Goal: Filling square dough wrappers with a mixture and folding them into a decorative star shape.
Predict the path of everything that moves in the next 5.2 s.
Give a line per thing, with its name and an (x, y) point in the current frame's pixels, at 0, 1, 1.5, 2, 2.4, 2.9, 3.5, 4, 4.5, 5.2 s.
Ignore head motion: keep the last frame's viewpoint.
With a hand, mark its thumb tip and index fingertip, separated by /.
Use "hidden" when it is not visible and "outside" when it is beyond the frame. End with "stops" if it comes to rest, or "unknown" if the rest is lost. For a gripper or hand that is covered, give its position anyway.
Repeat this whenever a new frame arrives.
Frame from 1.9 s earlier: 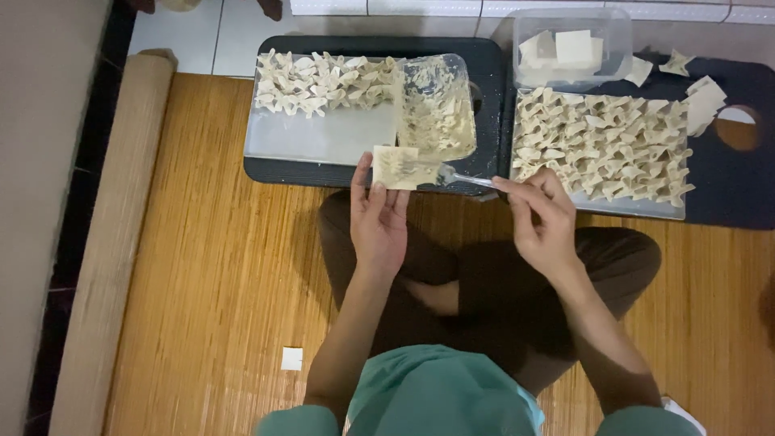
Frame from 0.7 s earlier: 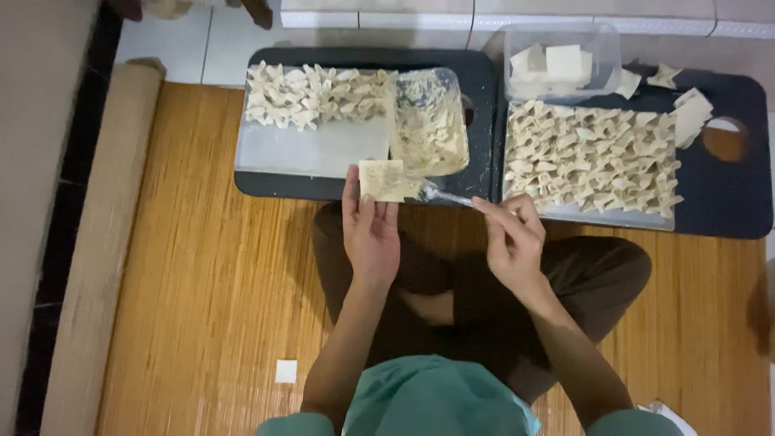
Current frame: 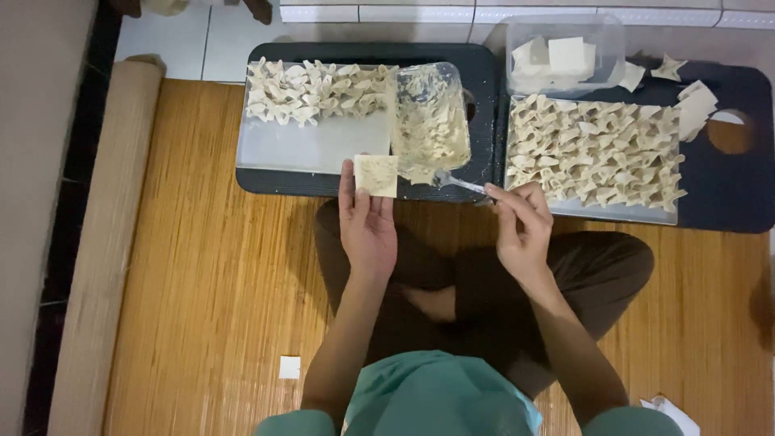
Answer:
metal fork: (455, 180) (470, 152) stops
dough wrapper with filling: (375, 176) (396, 187) (399, 219) (395, 240) (405, 225) (450, 183) (485, 194) (494, 200) (496, 199) (491, 187)
left hand: (358, 190)/(344, 165) (391, 213)/(366, 175) (410, 242)/(352, 204) (413, 259)/(351, 217) (416, 233)/(358, 209) (456, 189)/(405, 170) (484, 197)/(484, 176) (492, 201)/(501, 185) (494, 200)/(503, 182) (492, 199)/(494, 184)
right hand: (504, 198)/(488, 187) (480, 175)/(482, 154) (430, 243)/(422, 247) (424, 244)/(423, 249) (428, 220)/(432, 233) (477, 175)/(468, 168) (496, 201)/(491, 185) (514, 208)/(502, 193) (490, 199)/(495, 190) (487, 189)/(477, 176)

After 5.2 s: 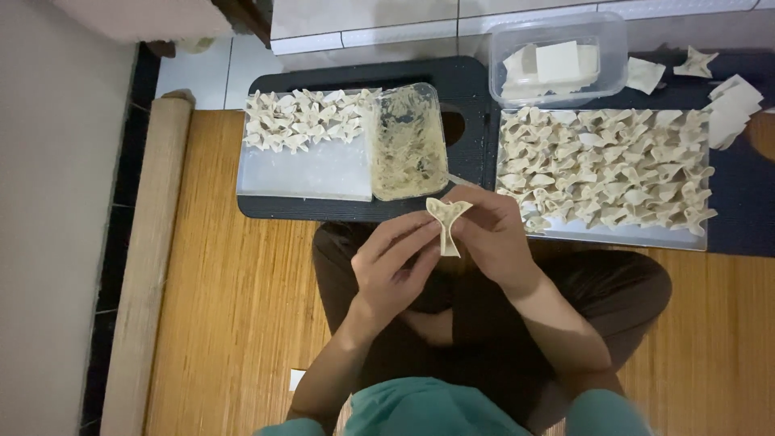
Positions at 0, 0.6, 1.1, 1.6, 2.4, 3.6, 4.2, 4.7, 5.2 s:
dough wrapper with filling: (447, 223) (446, 226) (445, 214) (447, 229) (438, 233) (386, 258) (359, 274) (362, 313) (298, 267)
left hand: (443, 237)/(439, 223) (447, 235)/(439, 226) (440, 225)/(434, 216) (442, 235)/(436, 226) (438, 235)/(429, 232) (384, 262)/(372, 259) (354, 279)/(341, 275) (356, 321)/(346, 315) (294, 268)/(288, 266)
right hand: (447, 223)/(439, 208) (447, 226)/(442, 216) (443, 212)/(443, 201) (446, 223)/(441, 210) (441, 229)/(435, 220) (386, 254)/(384, 246) (366, 268)/(363, 256) (370, 304)/(369, 293) (303, 261)/(300, 254)

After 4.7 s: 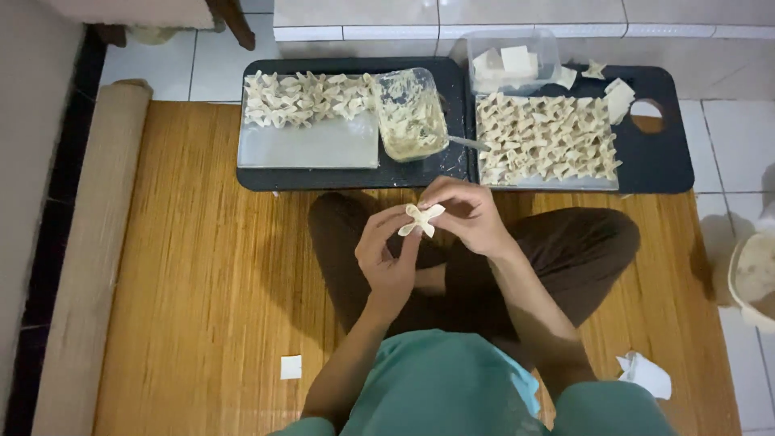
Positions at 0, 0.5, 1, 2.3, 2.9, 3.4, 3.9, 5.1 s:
dough wrapper with filling: (421, 219) (355, 192) (356, 198) (411, 167) (424, 172) (415, 167) (410, 168) (329, 170)
left hand: (419, 223)/(413, 217) (354, 192)/(349, 190) (355, 197)/(349, 196) (416, 167)/(407, 169) (420, 174)/(393, 165) (412, 172)/(387, 163) (414, 176)/(377, 165) (316, 184)/(294, 173)
right hand: (423, 215)/(422, 206) (358, 189)/(355, 183) (359, 197)/(354, 190) (412, 197)/(418, 169) (423, 177)/(426, 166) (417, 163)/(416, 164) (412, 163)/(406, 167) (338, 171)/(334, 166)

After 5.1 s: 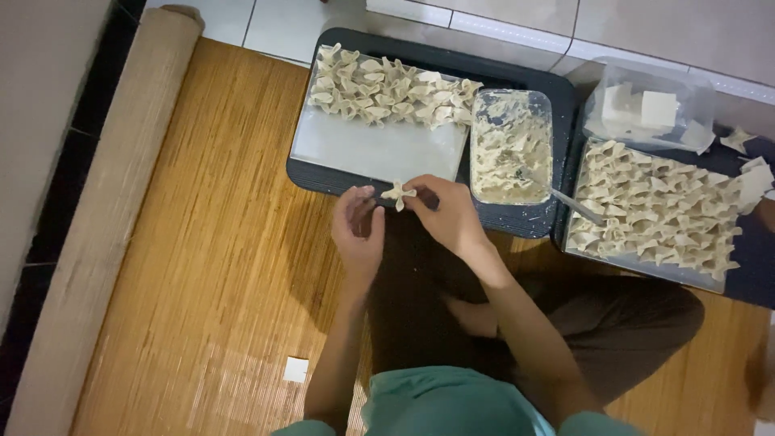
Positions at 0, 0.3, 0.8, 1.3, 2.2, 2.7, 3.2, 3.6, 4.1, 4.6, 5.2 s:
dough wrapper with filling: (398, 194) (408, 183) (409, 179) (410, 179) (417, 181) (416, 182) (413, 151) (413, 125) (411, 132) (387, 108) (417, 114)
left hand: (380, 206)/(358, 189) (354, 182)/(353, 174) (390, 153)/(380, 137) (395, 152)/(382, 132) (415, 150)/(411, 125) (415, 152)/(408, 123) (411, 156)/(402, 118) (405, 155)/(400, 121) (403, 155)/(398, 133) (400, 155)/(404, 136) (404, 151)/(398, 130)
right hand: (410, 198)/(406, 190) (416, 185)/(414, 178) (415, 183)/(417, 175) (416, 183)/(416, 177) (420, 186)/(423, 180) (418, 188)/(422, 180) (420, 152)/(420, 148) (413, 135)/(416, 130) (407, 135)/(410, 128) (393, 118)/(392, 110) (420, 122)/(419, 120)

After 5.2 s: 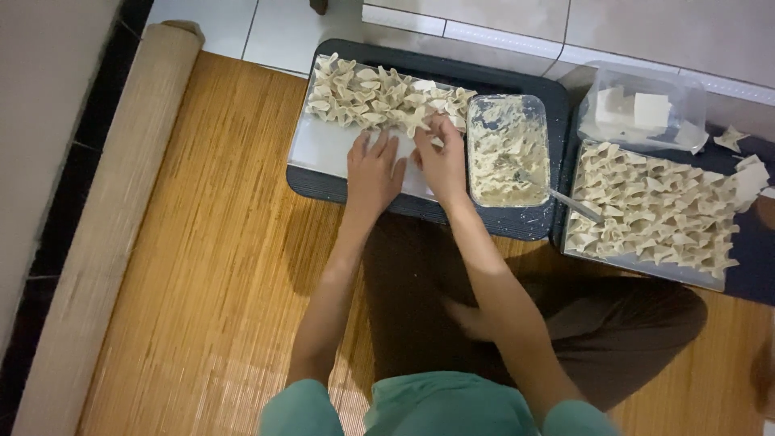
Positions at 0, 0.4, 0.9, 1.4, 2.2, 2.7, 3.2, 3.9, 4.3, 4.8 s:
dough wrapper with filling: (415, 121) (403, 141) (389, 124) stops
left hand: (403, 158)/(397, 137) (397, 163)/(392, 147) (386, 161)/(380, 146) (383, 158)/(376, 140) (360, 146)/(354, 117) (358, 143)/(350, 111) (357, 149)/(350, 109) (362, 148)/(349, 116) (401, 164)/(395, 150) (414, 167)/(399, 144)
right hand: (419, 129)/(417, 127) (410, 145)/(410, 137) (399, 138)/(397, 120) (387, 158)/(386, 150) (372, 147)/(377, 131) (371, 147)/(377, 124) (366, 149)/(370, 124) (390, 197)/(393, 192) (445, 237)/(449, 236) (478, 258)/(479, 257)

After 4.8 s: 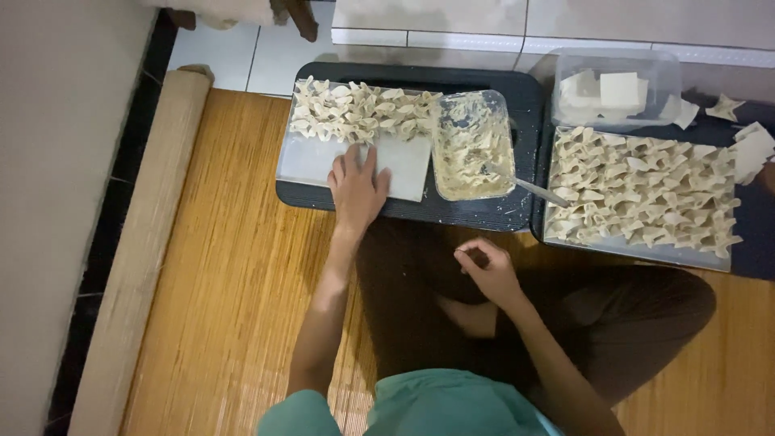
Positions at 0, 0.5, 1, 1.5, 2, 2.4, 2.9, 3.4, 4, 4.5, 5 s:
metal fork: (524, 184) (524, 184) (524, 184) (524, 184) (524, 184) (524, 184) (524, 184) (524, 184) (519, 183) (514, 161) (500, 162)
plain square dough wrapper: (619, 90) (619, 90) (619, 90) (619, 90) (626, 91) (632, 91) (639, 92) (511, 199) (424, 234) (420, 228) (427, 223)
left hand: (386, 171)/(373, 150) (389, 169)/(375, 149) (380, 176)/(370, 151) (451, 236)/(452, 222) (467, 245)/(474, 233) (458, 236)/(469, 231) (456, 236)/(460, 224) (488, 258)/(509, 261) (424, 221)/(435, 198) (422, 214)/(424, 190) (432, 214)/(431, 187)
right hand: (459, 253)/(461, 252) (463, 257)/(463, 259) (480, 260)/(486, 261) (566, 233)/(581, 234) (602, 97)/(634, 82) (611, 95)/(628, 82) (661, 104)/(656, 106) (527, 216)/(520, 211) (527, 199)/(532, 190) (544, 181)/(534, 173) (511, 169)/(518, 168)

